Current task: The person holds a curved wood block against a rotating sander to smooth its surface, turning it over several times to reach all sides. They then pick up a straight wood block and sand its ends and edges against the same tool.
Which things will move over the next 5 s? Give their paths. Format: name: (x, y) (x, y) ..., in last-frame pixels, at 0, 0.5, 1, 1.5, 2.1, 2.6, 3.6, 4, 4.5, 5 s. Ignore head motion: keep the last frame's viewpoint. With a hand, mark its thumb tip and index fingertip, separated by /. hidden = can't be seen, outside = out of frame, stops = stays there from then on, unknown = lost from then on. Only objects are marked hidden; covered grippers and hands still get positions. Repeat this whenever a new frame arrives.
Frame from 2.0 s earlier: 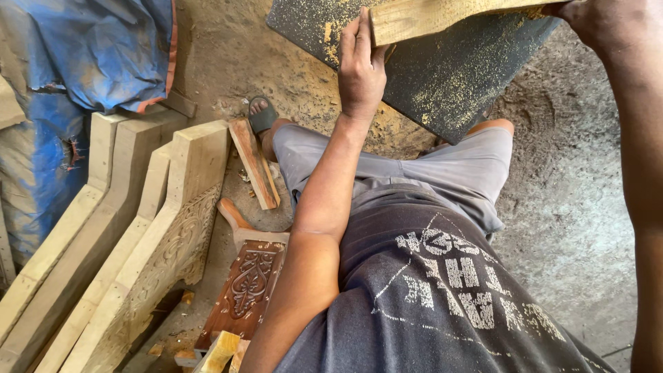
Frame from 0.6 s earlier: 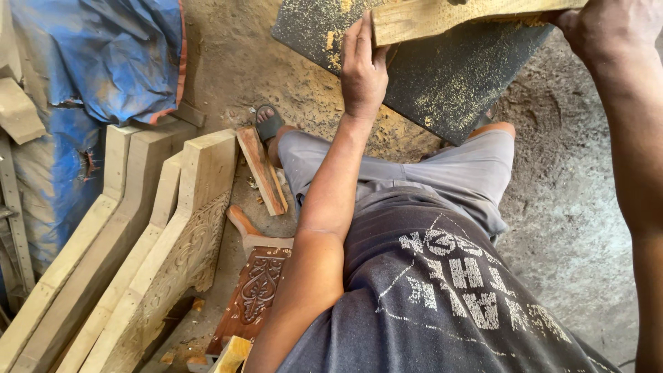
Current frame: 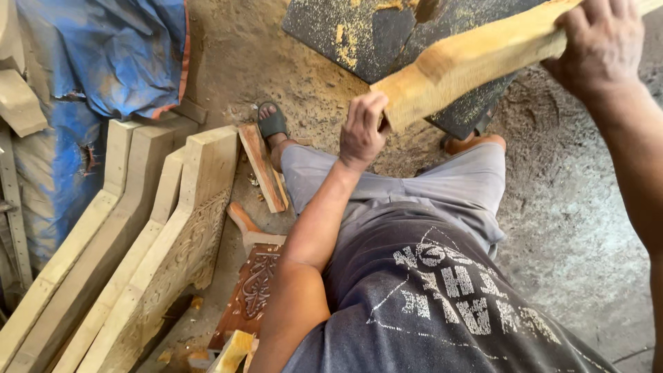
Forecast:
curved yellowish wood block: (508, 50) (498, 72) (505, 84) (491, 127) (344, 217) outside (476, 347) (491, 315) (376, 372) outside
long wood block with orange grain: (251, 354) (251, 354) (251, 354) (251, 354) (251, 354) (251, 354) (251, 354) (251, 354) (277, 291) (377, 372)
left hand: (388, 119)/(383, 96) (338, 55)/(332, 52) (333, 15)/outside (355, 131)/(367, 129) (316, 321)/(327, 312) outside outside outside outside outside
right hand: (548, 51)/(573, 32) (515, 83)/(512, 51) (512, 100)/(518, 71) (501, 133)/(504, 109) (390, 254)/(379, 229) outside (479, 318)/(485, 292) (498, 336)/(519, 311) outside outside

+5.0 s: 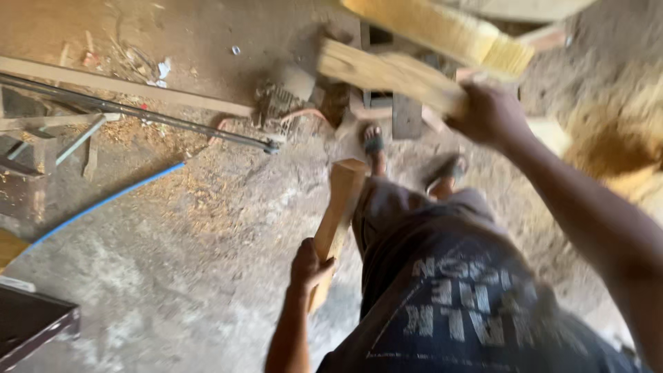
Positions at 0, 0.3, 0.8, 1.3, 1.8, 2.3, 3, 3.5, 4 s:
curved yellowish wood block: (435, 95) (403, 6) outside outside outside outside hidden hidden hidden
long wood block with orange grain: (331, 230) (309, 215) (266, 178) (247, 149) (442, 59) outside outside outside outside
left hand: (333, 258)/(316, 243) (318, 221)/(300, 221) (279, 184)/(261, 188) (255, 155)/(249, 154) (406, 121)/(385, 83) outside outside outside outside
right hand: (446, 120)/(460, 91) (392, 61)/(407, 13) outside (452, 116)/(447, 125) (494, 116)/(492, 91) outside outside outside outside

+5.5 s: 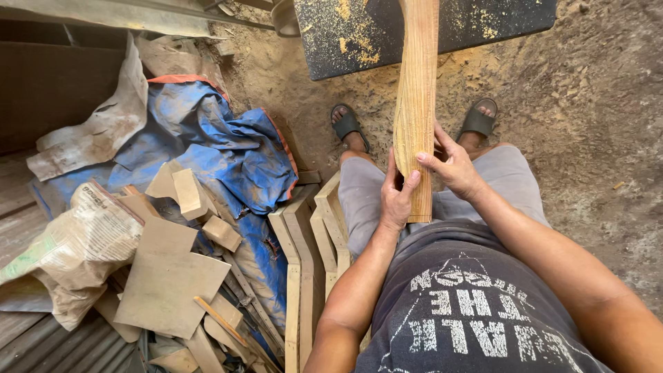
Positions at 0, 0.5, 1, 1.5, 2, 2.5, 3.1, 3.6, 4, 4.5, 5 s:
long wood block with orange grain: (416, 102) (418, 102) (418, 103) (419, 101) (416, 90) (419, 89) (418, 89) (422, 85) (421, 86) (420, 84) (417, 81)
left hand: (417, 172)/(394, 148) (417, 171)/(396, 147) (415, 169)/(394, 146) (414, 166)/(395, 143) (411, 161)/(391, 140) (411, 158)/(392, 137) (412, 155)/(392, 134) (418, 155)/(398, 132) (421, 153)/(398, 132) (424, 152)/(400, 129) (429, 150)/(400, 127)
right hand: (419, 157)/(431, 117) (420, 157)/(431, 116) (418, 155)/(431, 113) (417, 152)/(432, 111) (416, 147)/(431, 106) (416, 144)/(431, 105) (415, 142)/(430, 102) (420, 139)/(433, 98) (421, 139)/(433, 96) (425, 136)/(435, 92) (427, 132)/(434, 88)

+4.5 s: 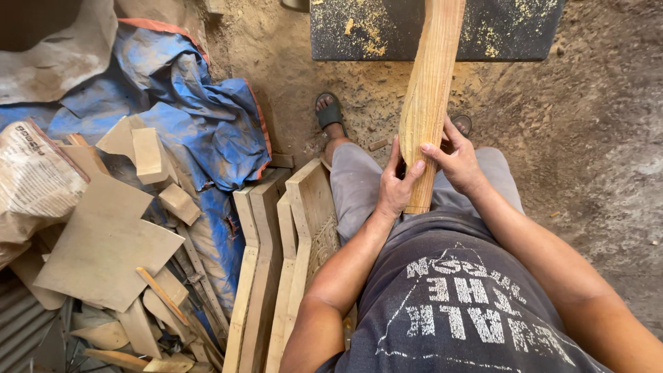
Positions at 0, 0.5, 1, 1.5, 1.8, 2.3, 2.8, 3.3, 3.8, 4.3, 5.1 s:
long wood block with orange grain: (429, 97) (428, 94) (427, 92) (426, 90) (426, 90) (429, 83) (441, 83) (430, 82) (406, 79) (405, 79) (410, 81)
left hand: (421, 164)/(397, 136) (428, 162)/(399, 134) (433, 158)/(403, 131) (436, 156)/(403, 131) (440, 153)/(405, 130) (453, 144)/(412, 120) (469, 139)/(424, 112) (452, 142)/(409, 114) (423, 145)/(387, 123) (415, 142)/(382, 120) (411, 142)/(383, 115)
right hand: (424, 148)/(439, 108) (428, 145)/(439, 105) (432, 141)/(441, 99) (434, 137)/(441, 95) (436, 134)/(441, 92) (443, 123)/(442, 79) (460, 114)/(454, 71) (447, 117)/(445, 73) (418, 127)/(425, 82) (413, 128)/(422, 85) (413, 127)/(426, 87)

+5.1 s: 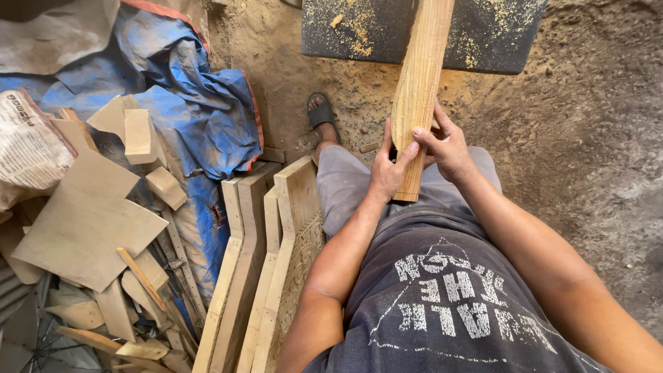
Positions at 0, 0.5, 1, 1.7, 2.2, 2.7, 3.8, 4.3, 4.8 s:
long wood block with orange grain: (417, 89) (424, 86) (428, 87) (448, 60) (435, 72) (431, 79) (436, 79) (434, 77) (441, 113)
left hand: (414, 146)/(388, 119) (416, 145)/(389, 117) (416, 143)/(391, 115) (426, 142)/(399, 112) (423, 136)/(395, 109) (418, 136)/(390, 112) (415, 134)/(390, 104) (409, 135)/(385, 105) (411, 145)/(406, 118)
right hand: (416, 132)/(431, 97) (419, 132)/(435, 98) (421, 130)/(437, 98) (473, 36)/outside (462, 31)/outside (458, 31)/(474, 0) (470, 36)/(490, 9) (470, 40)/(493, 14) (457, 111)/(450, 101)

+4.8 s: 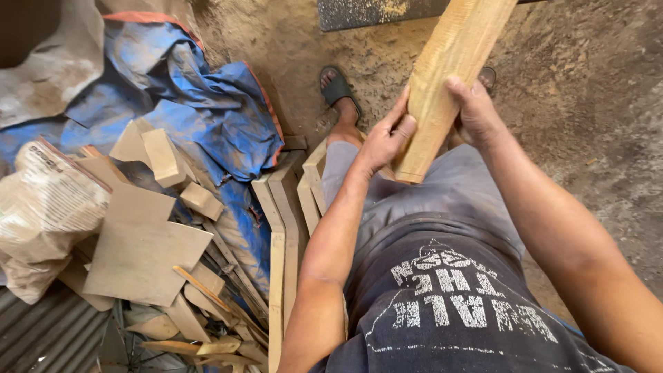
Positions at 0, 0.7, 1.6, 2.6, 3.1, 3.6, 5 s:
long wood block with orange grain: (445, 73) (419, 84) (563, 66) (450, 27) (445, 20) outside outside
left hand: (416, 119)/(407, 85) (417, 155)/(390, 118) (410, 182)/(407, 110) (467, 192)/(415, 136) (452, 168)/(403, 120) (504, 135)/(489, 89) outside
right hand: (462, 68)/(455, 52) (411, 120)/(415, 94) (487, 142)/(429, 85) (444, 92)/(465, 30) (443, 64)/(457, 11) (486, 64)/outside outside

